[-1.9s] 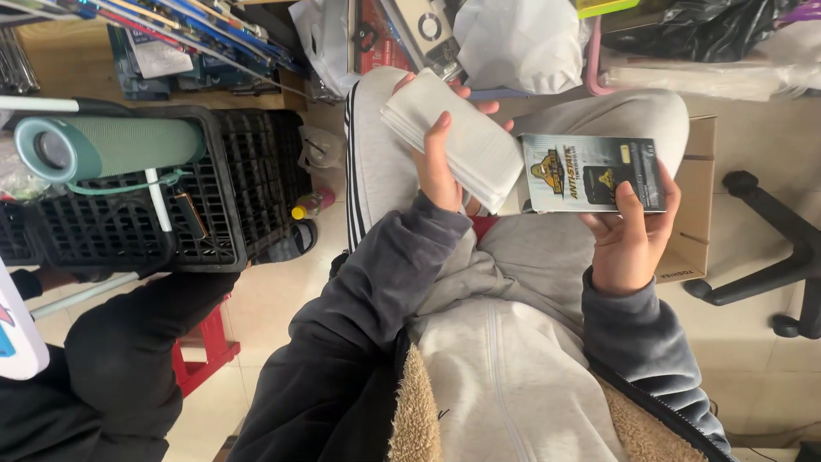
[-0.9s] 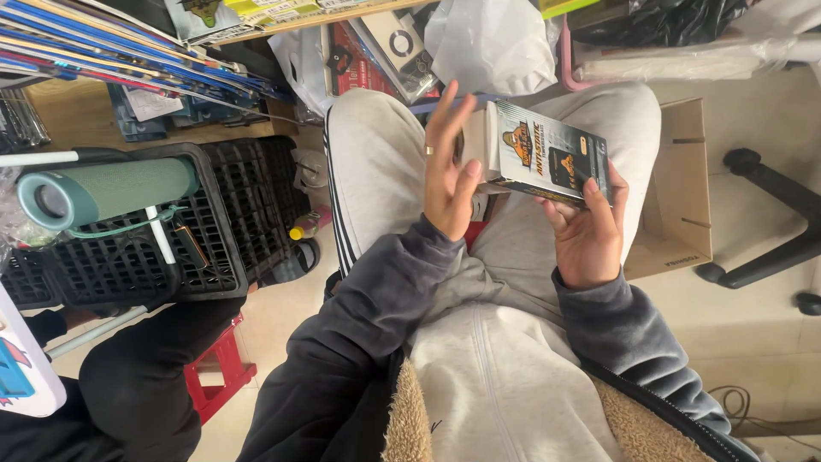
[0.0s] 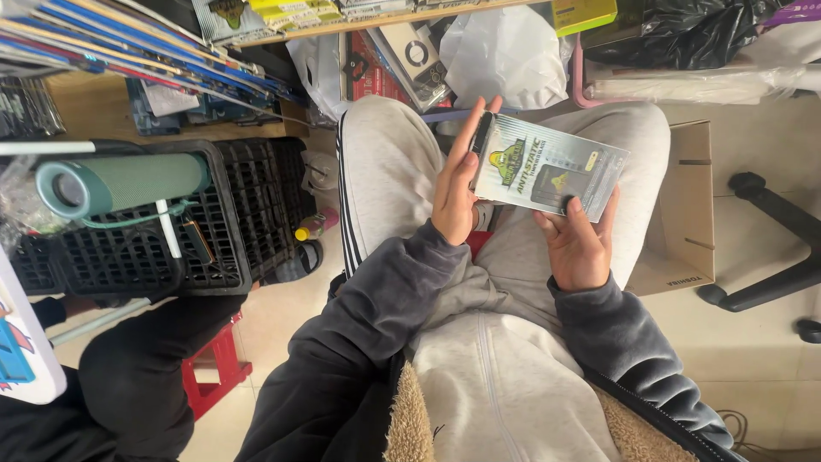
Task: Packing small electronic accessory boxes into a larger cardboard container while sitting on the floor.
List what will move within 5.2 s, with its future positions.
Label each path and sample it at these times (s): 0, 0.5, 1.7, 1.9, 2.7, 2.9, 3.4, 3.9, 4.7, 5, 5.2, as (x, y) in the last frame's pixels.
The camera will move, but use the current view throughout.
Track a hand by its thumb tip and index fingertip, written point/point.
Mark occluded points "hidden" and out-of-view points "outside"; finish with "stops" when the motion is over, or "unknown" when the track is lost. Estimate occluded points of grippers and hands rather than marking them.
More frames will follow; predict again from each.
anti-static screen protector box: (549, 167) (552, 167) (204, 92) (219, 91) (228, 36) (235, 13) (205, 21) stops
anti-static screen protector box: hidden hidden hidden hidden hidden hidden (655, 157) (655, 157) (636, 164) (632, 158) (642, 160)
left hand: (475, 155)/(484, 100) (482, 159)/(496, 106) (210, 141)/(176, 141) (230, 133)/(185, 138) (222, 61)/(256, 53) (224, 27)/(274, 43) (371, 106)/(384, 101) (412, 119)/(414, 106) (433, 123)/(438, 108) (431, 124)/(433, 107) (438, 119)/(441, 100)
right hand: (577, 202)/(615, 172) (574, 205)/(599, 174) (536, 204)/(522, 187) (536, 204)/(522, 188) (525, 213)/(512, 202) (535, 216)/(521, 201) (677, 190)/(676, 185) (598, 188)/(601, 192) (594, 174)/(596, 187) (583, 177)/(590, 187) (584, 175)/(597, 179)

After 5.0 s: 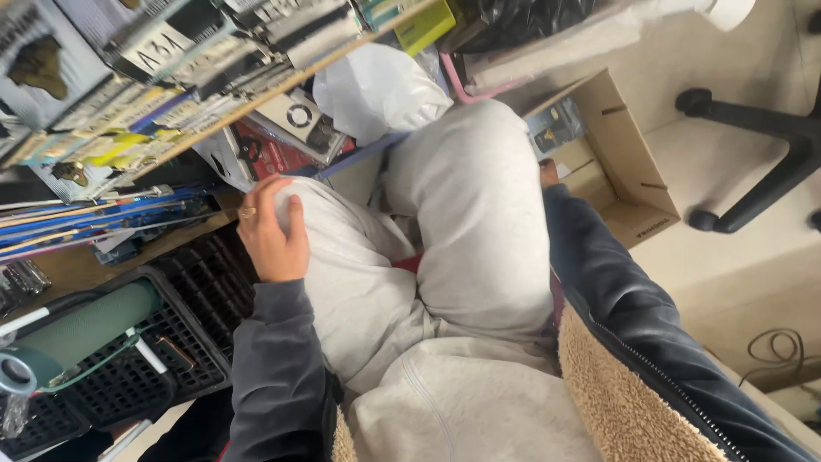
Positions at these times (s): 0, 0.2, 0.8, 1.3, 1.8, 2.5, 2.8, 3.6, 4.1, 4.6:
anti-static screen protector box: (554, 124) (565, 123) (538, 143) (528, 138) (552, 139) (345, 248) (342, 253) (341, 252) (348, 195) (330, 200)
left hand: (296, 198)/(290, 182) (307, 187)/(302, 170) (324, 187)/(319, 169) (324, 191)/(319, 173) (297, 198)/(290, 184) outside (354, 341)/(408, 314) (175, 460)/(260, 401) (337, 222)/(339, 207) (335, 218)/(345, 203)
right hand: (522, 155)/(536, 160) (523, 153)/(539, 150) (533, 152)/(548, 164) (526, 148)/(540, 158) (562, 141)/(562, 127) (395, 235)/(382, 209) (392, 234)/(378, 208) (384, 224)/(373, 189) (381, 188)/(379, 150) (385, 188)/(382, 155)

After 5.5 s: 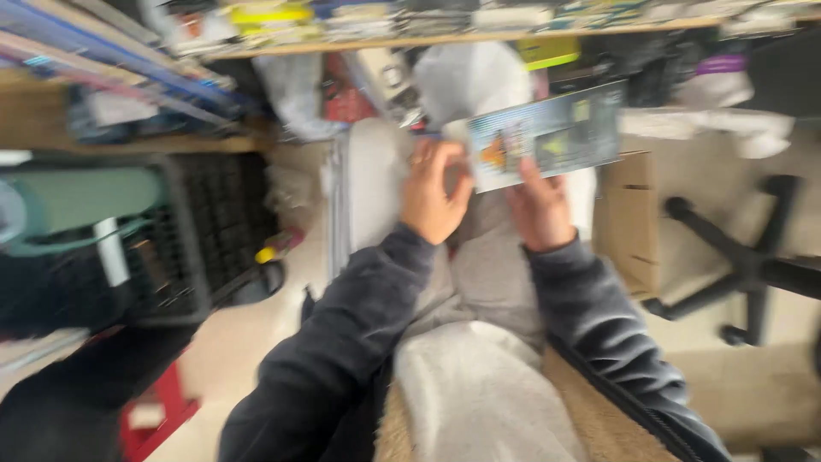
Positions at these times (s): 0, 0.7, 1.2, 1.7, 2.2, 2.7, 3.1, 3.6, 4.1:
anti-static screen protector box: (545, 136) (543, 155) (598, 130) (645, 125) (658, 209) (581, 259) (596, 257) (614, 272) (614, 272)
stack of white sleeves: hidden hidden (481, 146) (488, 143) (475, 176) (486, 216) (485, 219) (469, 222) (431, 219)
left hand: (462, 165)/(461, 153) (461, 154)/(476, 147) (462, 153)/(466, 153) (470, 156)/(459, 153) (456, 155)/(466, 145) (514, 196)/(481, 187) (507, 196)/(475, 200) (487, 193)/(448, 184) (429, 196)/(426, 181)
right hand: (522, 156)/(536, 131) (509, 172)/(540, 141) (558, 154)/(583, 131) (610, 143)/(623, 127) (645, 240)/(654, 223) (596, 260)/(583, 262) (607, 259)/(590, 258) (687, 199)/(673, 188) outside

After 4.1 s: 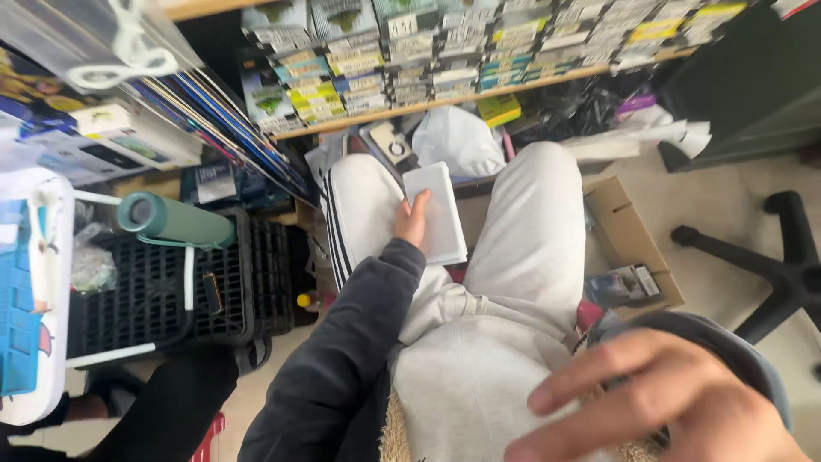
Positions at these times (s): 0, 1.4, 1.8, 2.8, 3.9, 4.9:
stack of white sleeves: (435, 214) (448, 217) (455, 209) (449, 202) (446, 200) (450, 209)
left hand: (428, 189)/(427, 189) (447, 194)/(440, 191) (460, 201)/(447, 189) (440, 188)/(429, 184) (437, 197)/(428, 184) (430, 189)/(429, 185)
right hand: outside (458, 190)/(459, 184) (470, 175)/(471, 172) (480, 169)/(486, 153) (489, 163)/(497, 160) (469, 174)/(483, 159)

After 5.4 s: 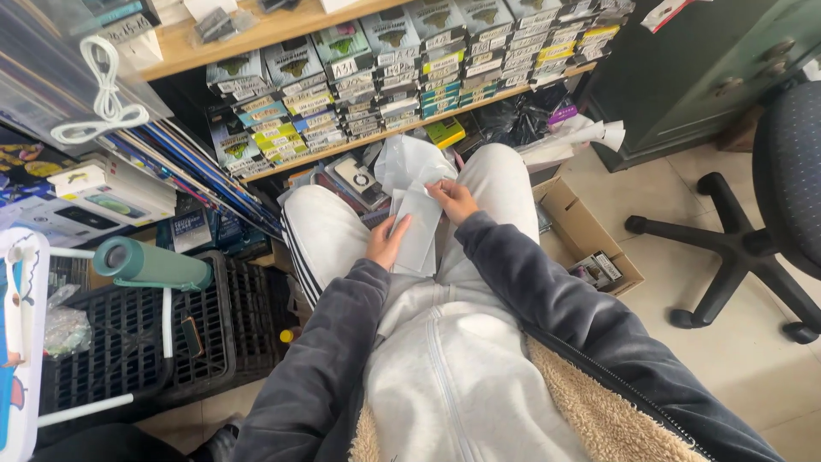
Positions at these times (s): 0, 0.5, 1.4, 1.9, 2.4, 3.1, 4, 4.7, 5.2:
black screen protector with gold logo: hidden (435, 176) (427, 187) (412, 184) (409, 185) (402, 179) (419, 189) stops
left hand: (415, 217)/(410, 217) (419, 221)/(415, 227) (410, 212)/(405, 213) (398, 211)/(398, 208) (397, 209)/(394, 207) (389, 208)/(387, 207) (400, 213)/(399, 211) stops
right hand: (426, 186)/(429, 196) (443, 172)/(443, 179) (438, 170)/(442, 174) (404, 211)/(391, 206) (411, 201)/(403, 185) (405, 221)/(393, 213) (427, 182)/(434, 156) (414, 200)/(410, 177) (420, 187)/(427, 159)

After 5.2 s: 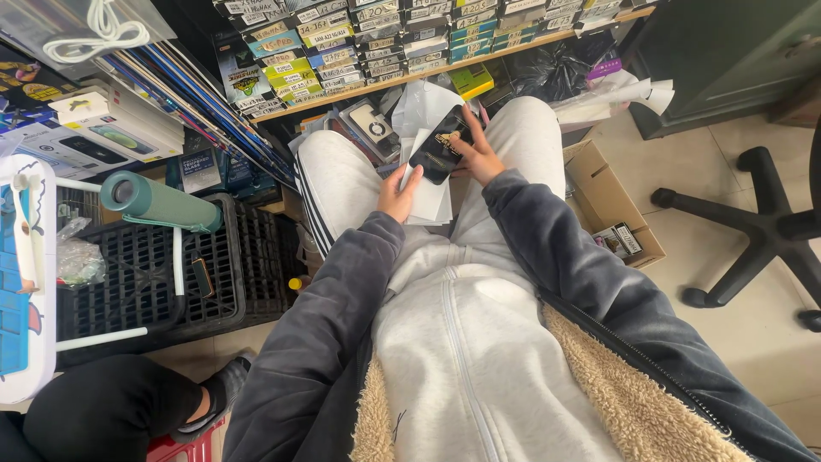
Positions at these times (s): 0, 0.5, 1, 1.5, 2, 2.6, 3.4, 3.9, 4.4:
black screen protector with gold logo: (445, 144) (446, 142) (442, 141) (428, 132) (429, 130) (439, 140) (444, 141) (450, 142) (448, 135)
left hand: (424, 166)/(423, 162) (424, 165)/(424, 165) (425, 164)/(424, 161) (408, 163)/(407, 163) (408, 160)/(405, 159) (421, 163)/(419, 160) (425, 163)/(423, 162) stops
right hand: (447, 138)/(457, 107) (454, 133)/(467, 103) (453, 135)/(463, 108) (428, 170)/(415, 163) (426, 174)/(415, 160) (439, 154)/(437, 134) (438, 151)/(432, 131) (431, 167)/(422, 148) (455, 138)/(460, 126)

